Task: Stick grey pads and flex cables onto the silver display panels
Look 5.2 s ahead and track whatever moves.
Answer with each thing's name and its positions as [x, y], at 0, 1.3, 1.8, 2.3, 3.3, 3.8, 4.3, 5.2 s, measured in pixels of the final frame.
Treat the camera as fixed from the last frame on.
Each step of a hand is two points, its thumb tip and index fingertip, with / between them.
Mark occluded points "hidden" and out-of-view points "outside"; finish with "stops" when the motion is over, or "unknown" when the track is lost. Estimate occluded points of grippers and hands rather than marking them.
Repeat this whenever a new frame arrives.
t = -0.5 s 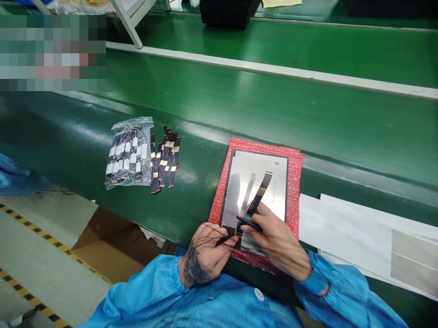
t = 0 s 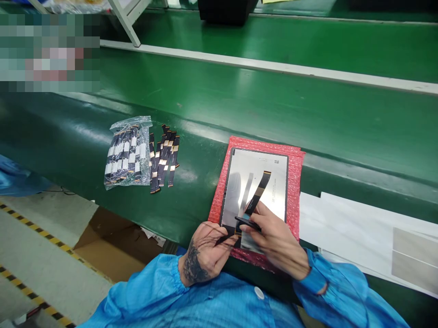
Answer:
silver display panel on red bubble wrap: [257, 195] [257, 195] [256, 206] [242, 197] [227, 89] [165, 81] stops
black flex cable: [256, 199] [251, 195] [245, 202] [233, 187] [225, 79] [168, 74] stops
black tweezers: [248, 222] [245, 220] [257, 239] [274, 266] hidden hidden outside outside
white backing sheet with grey pads: [383, 242] [383, 242] [383, 242] [383, 242] outside outside outside [427, 259]
left hand: [226, 243]/[241, 238] [229, 247]/[238, 231] [221, 223]/[212, 231] [202, 216]/[207, 202] [206, 43]/[206, 50] [331, 201]/[341, 177] [340, 262]/[354, 237] [363, 286]/[376, 254]
right hand: [244, 224]/[245, 233] [246, 218]/[247, 220] unknown

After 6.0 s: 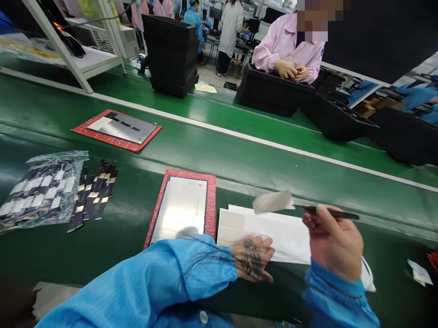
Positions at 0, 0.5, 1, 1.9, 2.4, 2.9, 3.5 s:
black tweezers: [328, 212] [262, 225] [234, 238] [227, 267] stops
grey adhesive pad: [273, 201] [220, 221] [191, 238] [187, 251] stops
left hand: [276, 285]/[271, 252] [189, 249]/[181, 249] [175, 235]/[170, 241] [169, 246]/[168, 255] stops
right hand: [311, 205]/[314, 208] [248, 220]/[256, 219] [221, 235]/[231, 234] [212, 261]/[217, 261] stops

